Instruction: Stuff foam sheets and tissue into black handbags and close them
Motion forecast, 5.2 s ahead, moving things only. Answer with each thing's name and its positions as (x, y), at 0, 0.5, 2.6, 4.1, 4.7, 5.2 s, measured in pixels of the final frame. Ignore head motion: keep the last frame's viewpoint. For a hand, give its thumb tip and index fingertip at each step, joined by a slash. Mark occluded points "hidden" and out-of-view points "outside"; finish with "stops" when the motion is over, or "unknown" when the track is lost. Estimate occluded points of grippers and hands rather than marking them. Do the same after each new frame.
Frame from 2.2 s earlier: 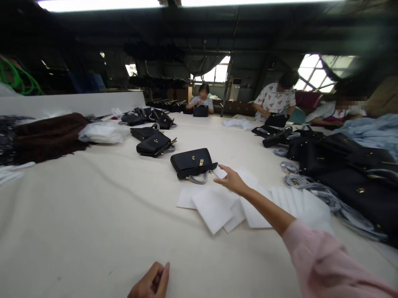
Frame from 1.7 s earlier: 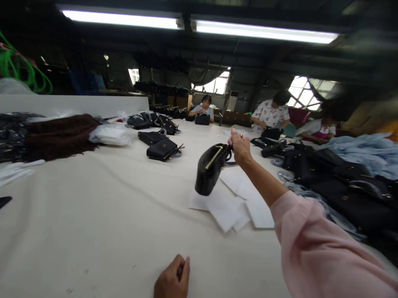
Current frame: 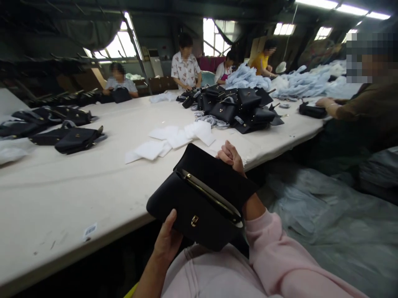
black handbag with gold clasp: (200, 200) (182, 203) (171, 177) (170, 175) (178, 174) (178, 176)
left hand: (172, 208)/(178, 201) (150, 211)/(159, 203) (155, 188)/(157, 184) (148, 175)/(150, 174) (175, 162)/(175, 156) (176, 166)/(174, 158)
right hand: (228, 140)/(232, 158) (206, 174)/(210, 177) (156, 190)/(152, 186) (195, 158)/(191, 158) (192, 152)/(189, 154) (204, 137)/(210, 128)

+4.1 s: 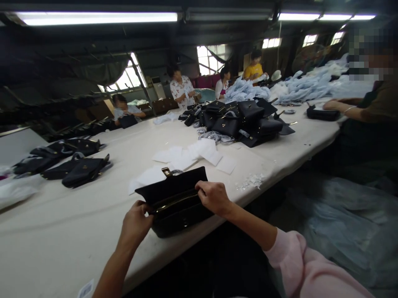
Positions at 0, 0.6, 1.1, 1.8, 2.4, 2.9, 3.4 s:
black handbag with gold clasp: (176, 205) (182, 196) (180, 196) (180, 202) (175, 211) (178, 209) (176, 206)
white foam sheet: hidden hidden (208, 149) (198, 161) (171, 198) (173, 205) (166, 202)
left hand: (151, 214)/(153, 213) (180, 196)/(180, 188) (182, 200)/(178, 189) (173, 205)/(175, 202) (172, 218)/(174, 215) (155, 214)/(159, 212) (157, 212)/(159, 213)
right hand: (202, 188)/(197, 188) (198, 181)/(195, 182) (210, 157)/(214, 147) (200, 170)/(203, 166) (181, 194)/(183, 193) (186, 193)/(182, 196) (176, 197)/(172, 202)

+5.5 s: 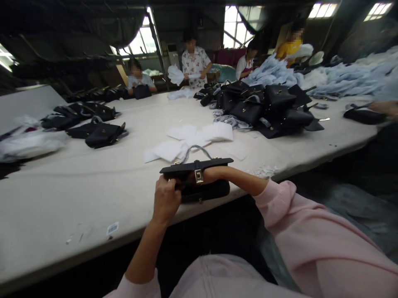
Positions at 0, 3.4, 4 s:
left hand: (179, 185)/(181, 182) (169, 176)/(168, 183) (198, 183)/(195, 172)
right hand: (190, 185)/(184, 183) (228, 170)/(227, 167) (209, 164)/(214, 174)

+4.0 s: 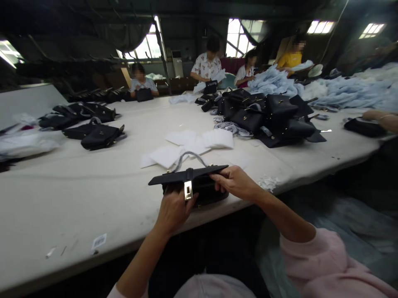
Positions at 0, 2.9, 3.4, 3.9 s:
crumpled white tissue paper: hidden outside outside (171, 261)
left hand: (196, 196)/(193, 184) outside outside/(120, 284) (126, 245)/(120, 238)

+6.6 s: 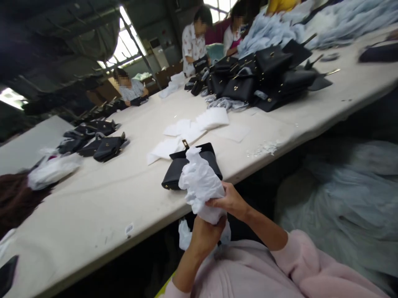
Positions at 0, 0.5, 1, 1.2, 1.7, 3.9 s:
crumpled white tissue paper: (201, 190) (216, 185) (217, 188) (213, 189) (222, 195) (168, 149)
left hand: (225, 217)/(223, 212) (202, 220)/(205, 215) (194, 221)/(198, 218) (191, 218)/(196, 213) (194, 224)/(199, 221) (194, 174)/(191, 167)
right hand: (205, 205)/(205, 191) (260, 169)/(264, 160) (225, 184)/(227, 185) (240, 167)/(240, 161) (245, 166)/(248, 168) (210, 196)/(206, 157)

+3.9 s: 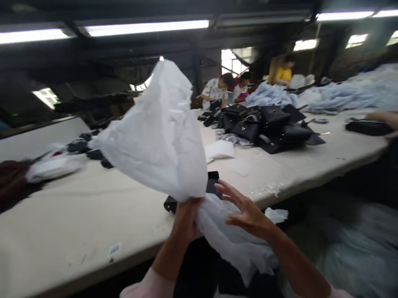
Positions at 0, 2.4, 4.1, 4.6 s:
crumpled white tissue paper: (183, 170) (212, 185) hidden hidden
left hand: (203, 197)/(199, 191) (189, 203)/(196, 200) unknown
right hand: (219, 223)/(217, 183) (199, 159)/(200, 151) unknown

